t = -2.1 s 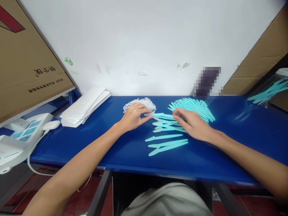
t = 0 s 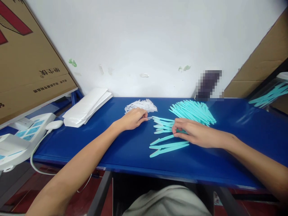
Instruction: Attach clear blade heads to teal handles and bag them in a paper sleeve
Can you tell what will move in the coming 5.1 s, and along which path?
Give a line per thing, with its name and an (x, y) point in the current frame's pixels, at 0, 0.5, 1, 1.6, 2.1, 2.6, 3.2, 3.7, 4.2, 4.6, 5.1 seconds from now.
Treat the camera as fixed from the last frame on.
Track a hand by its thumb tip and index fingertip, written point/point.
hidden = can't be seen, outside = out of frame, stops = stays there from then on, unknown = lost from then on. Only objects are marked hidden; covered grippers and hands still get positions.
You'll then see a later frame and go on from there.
teal handle: (168, 138) (171, 117) (170, 120) (170, 120) hidden hidden hidden hidden hidden hidden hidden
teal handle: (169, 145) (169, 145) (169, 145) (169, 145) (169, 145) (170, 142) (172, 116) (170, 118) (171, 121) (170, 121) hidden
clear blade head: (149, 118) (150, 108) (152, 110) hidden hidden hidden hidden hidden hidden hidden hidden
clear blade head: hidden hidden hidden hidden (140, 111) (150, 113) (150, 110) (151, 110) (154, 115) hidden hidden
left hand: (149, 119)/(145, 120) (151, 108)/(149, 109) (151, 109)/(150, 111) (144, 110)/(146, 110) (139, 113)/(140, 113) (150, 114)/(151, 113) (151, 109)/(151, 110) (151, 108)/(149, 111) (155, 114)/(155, 116) (146, 112)/(148, 111) (140, 114)/(142, 115)
right hand: (174, 134)/(176, 136) (178, 122)/(182, 127) (178, 126)/(184, 129) (177, 125)/(178, 129) (173, 146)/(175, 143) (179, 144)/(177, 144) (176, 122)/(177, 123) (177, 123)/(177, 125) (175, 124)/(175, 126) (175, 124)/(173, 126) (174, 147)/(172, 142)

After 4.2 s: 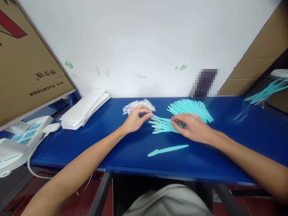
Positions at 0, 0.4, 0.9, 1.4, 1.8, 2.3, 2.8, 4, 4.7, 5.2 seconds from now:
white paper sleeve: (85, 107) (85, 107) (85, 107) (85, 107) (85, 107) (85, 107) (85, 107) (86, 106) (93, 84) (105, 125)
bunch of teal handles with clear heads: (165, 126) (165, 126) (165, 126) (165, 126) (165, 126) (165, 126) (165, 126) (161, 127) (175, 110) (158, 135)
teal handle: (168, 149) (168, 149) (168, 149) (174, 126) (168, 116) (169, 114) (170, 115) hidden hidden hidden
clear blade head: hidden hidden (140, 114) (150, 108) (151, 109) (151, 111) (153, 113) hidden hidden hidden
left hand: (153, 114)/(153, 116) (143, 112)/(146, 111) (138, 115)/(140, 116) (152, 111)/(150, 107) (150, 109)/(148, 108) (151, 111)/(150, 111) (153, 114)/(153, 114) (100, 104)/(83, 97) (94, 82)/(110, 84) (108, 122)/(118, 108)
right hand: (173, 123)/(172, 125) (172, 123)/(171, 125) (172, 146)/(171, 142) (170, 130)/(174, 133) (172, 118)/(171, 119) (176, 114)/(175, 116) (176, 115)/(175, 117) (164, 130)/(163, 128) (160, 115)/(168, 121) (159, 132)/(166, 135)

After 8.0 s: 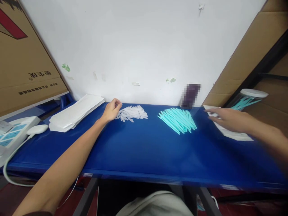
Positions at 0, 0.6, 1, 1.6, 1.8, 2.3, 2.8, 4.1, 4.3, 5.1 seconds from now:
white paper sleeve: (229, 124) (218, 124) stops
left hand: (122, 103)/(120, 105) (119, 107)/(118, 111) (119, 107)/(122, 105) (134, 117)/(133, 118) (142, 128)/(141, 124) (146, 136)/(148, 130) (144, 136)/(146, 129) (143, 143)/(148, 125) (143, 136)/(146, 123) (142, 138)/(143, 122)
right hand: (207, 118)/(204, 115) (175, 117)/(181, 120) unknown

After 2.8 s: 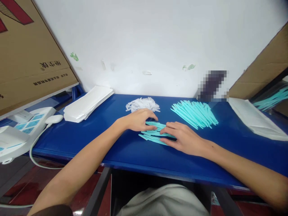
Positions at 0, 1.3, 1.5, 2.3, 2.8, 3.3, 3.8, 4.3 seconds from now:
bunch of teal handles: (157, 133) (156, 135) (157, 135) (157, 137) (158, 138) (160, 140) stops
left hand: (157, 129)/(158, 122) (156, 136)/(160, 118) (156, 129)/(157, 116) (155, 131)/(155, 114) (153, 123)/(153, 114) (157, 122)/(156, 122) (157, 122)/(157, 123) (152, 115)/(153, 116)
right hand: (161, 138)/(161, 136) (163, 137)/(157, 135) (165, 134)/(160, 133) (165, 136)/(160, 136) (166, 130)/(161, 128) (165, 130)/(165, 129) (164, 131)/(164, 132) (166, 126)/(166, 126)

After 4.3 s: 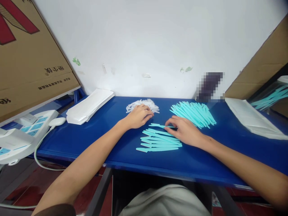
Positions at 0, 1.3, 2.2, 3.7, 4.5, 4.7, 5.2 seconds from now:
teal handle: (166, 127) (169, 122) stops
teal handle: hidden hidden hidden (169, 118) (168, 123) (168, 126) (166, 124)
clear blade head: hidden hidden (137, 109) (150, 120) (154, 122) hidden hidden
left hand: (152, 116)/(153, 117) (153, 122)/(151, 122) (139, 109)/(138, 110) (148, 121)/(148, 122) (153, 122)/(154, 123) (146, 115)/(146, 113) (132, 113)/(135, 113)
right hand: (165, 127)/(166, 127) (171, 122)/(172, 126) (167, 124)/(168, 124) (173, 121)/(173, 123) (169, 122)/(169, 125) (170, 123)/(170, 124) (167, 123)/(162, 121)

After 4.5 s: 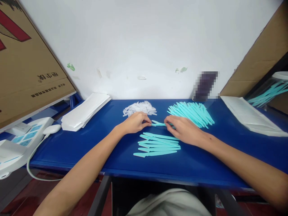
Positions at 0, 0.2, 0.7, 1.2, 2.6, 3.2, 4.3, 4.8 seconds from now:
teal handle: hidden hidden (163, 135) (165, 133) (168, 119) (169, 120) (164, 125) (164, 125)
clear blade head: hidden hidden (130, 115) (143, 120) (150, 112) (154, 117) hidden hidden
left hand: (151, 125)/(152, 125) (144, 118)/(144, 116) (130, 116)/(132, 116) (140, 121)/(144, 120) (150, 112)/(149, 111) (154, 116)/(154, 117) (143, 120)/(144, 122) (144, 114)/(149, 112)
right hand: (167, 124)/(167, 127) (168, 125)/(168, 125) (165, 125)/(160, 123) (166, 133)/(166, 136) (169, 120)/(167, 123) (169, 120)/(165, 121) (165, 134)/(168, 136) (169, 134)/(173, 137)

